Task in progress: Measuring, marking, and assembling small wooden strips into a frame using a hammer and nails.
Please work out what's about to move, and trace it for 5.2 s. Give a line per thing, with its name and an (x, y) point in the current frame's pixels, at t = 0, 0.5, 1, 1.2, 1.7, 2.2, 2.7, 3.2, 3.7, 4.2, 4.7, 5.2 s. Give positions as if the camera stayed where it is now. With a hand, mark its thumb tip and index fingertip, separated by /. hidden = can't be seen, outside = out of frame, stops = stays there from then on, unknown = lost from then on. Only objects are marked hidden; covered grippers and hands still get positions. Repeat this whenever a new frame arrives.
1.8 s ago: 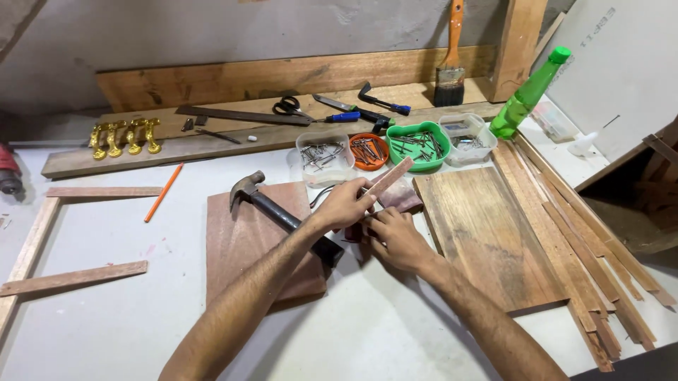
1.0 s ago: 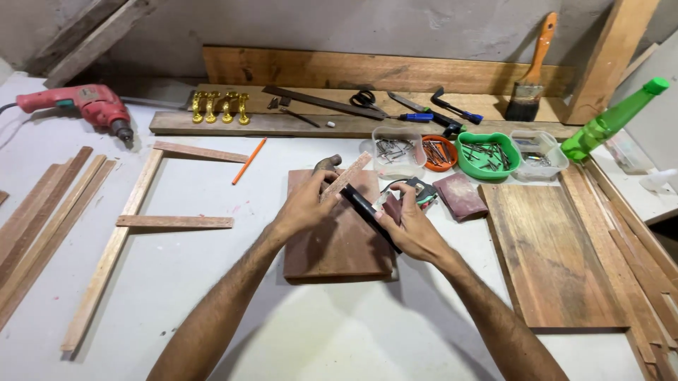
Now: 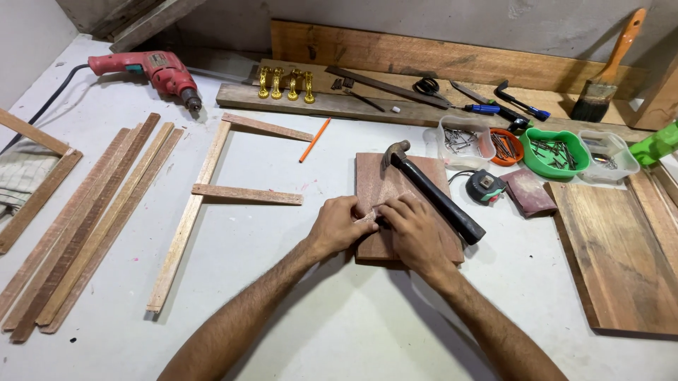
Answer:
short flat wooden strip: (370, 217) (376, 215) (377, 214) (377, 212) (371, 204) (365, 206) (371, 206) (370, 206) (365, 201) stops
small folded dark red sandpaper: (380, 217) (383, 221) (387, 216) (394, 202) (382, 212) (377, 212) (386, 212) (385, 214) (378, 209) (371, 207) (366, 205) (366, 201)
left hand: (375, 227)/(360, 218) (377, 228)/(359, 218) (377, 227)/(363, 217) (374, 225)/(359, 216) (361, 215)/(347, 207) (356, 214)/(345, 204) (356, 212)/(346, 204) stops
right hand: (391, 222)/(382, 208) (392, 224)/(387, 207) (397, 220)/(393, 206) (403, 211)/(399, 200) (396, 223)/(385, 206) (387, 221)/(379, 207) (395, 226)/(391, 209) (392, 229)/(387, 214) (391, 221)/(381, 207) (383, 218)/(374, 205) (380, 217)/(371, 203) (378, 212)/(372, 199)

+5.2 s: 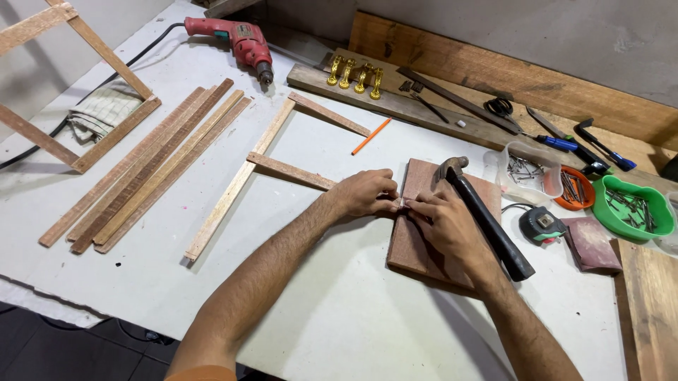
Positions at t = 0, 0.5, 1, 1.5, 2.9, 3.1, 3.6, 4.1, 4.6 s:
short flat wooden strip: (400, 203) (401, 205) (405, 207) (411, 206) (421, 198) stops
small folded dark red sandpaper: (405, 206) (406, 208) (423, 216) (438, 224) (423, 194) (422, 206) (419, 200) (416, 185) (415, 175)
claw hammer with black handle: (483, 216) (483, 216) (483, 216) (483, 216) (483, 216) (483, 216) (472, 211) (461, 216) (462, 216)
left hand: (397, 213)/(387, 201) (398, 211)/(388, 202) (398, 211)/(387, 202) (397, 210)/(394, 198) (417, 215)/(414, 152) (417, 216)/(414, 148) (416, 218)/(414, 149) (415, 218)/(412, 148) (416, 217)/(418, 137)
right hand: (415, 220)/(411, 206) (417, 221)/(412, 208) (431, 229)/(425, 213) (446, 235)/(442, 225) (427, 203)/(427, 190) (428, 216)/(423, 205) (423, 209)/(422, 198) (422, 188)/(419, 181) (420, 171)/(422, 165)

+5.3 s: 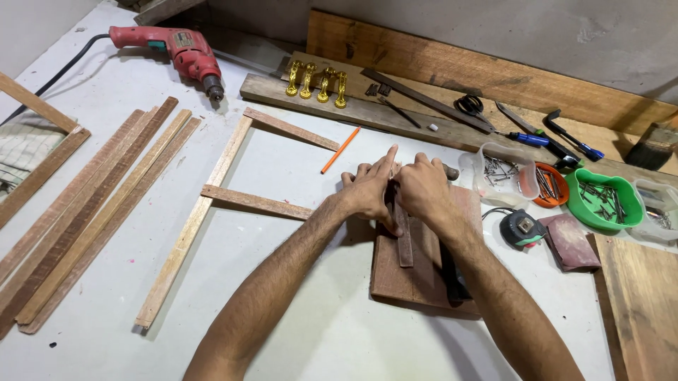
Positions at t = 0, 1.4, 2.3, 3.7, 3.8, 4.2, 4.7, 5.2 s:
small folded dark red sandpaper: (394, 182) (392, 176) (389, 181) (436, 191) (440, 205) (405, 242) (405, 224) (404, 220)
left hand: (399, 238)/(392, 147) (398, 236)/(388, 152) (396, 235)/(379, 161) (388, 221)/(409, 207) (388, 217)/(405, 207) (391, 210)/(397, 203) (399, 214)/(401, 206) (397, 214)/(402, 207)
right hand: (396, 187)/(399, 186) (396, 164)/(397, 162) (402, 182)/(403, 184) (437, 183)/(436, 175) (440, 195)/(440, 187) (406, 251)/(402, 240) (407, 230)/(405, 219) (406, 229)/(405, 222)

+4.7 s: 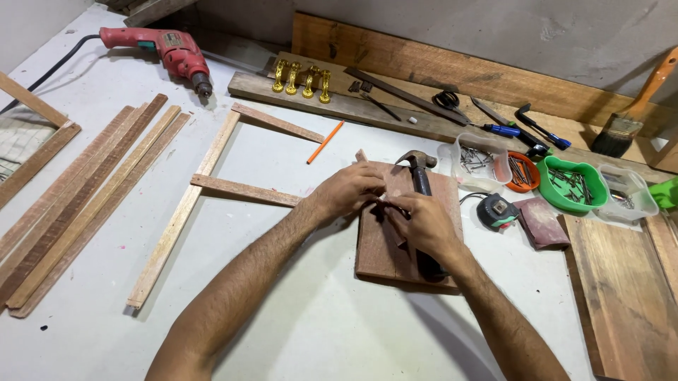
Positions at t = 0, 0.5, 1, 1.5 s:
small folded dark red sandpaper: (386, 208) (386, 207) (388, 218) (390, 232)
right hand: (388, 214)/(385, 204) (388, 214)/(387, 209) (394, 223)/(391, 217) (394, 236)/(391, 229)

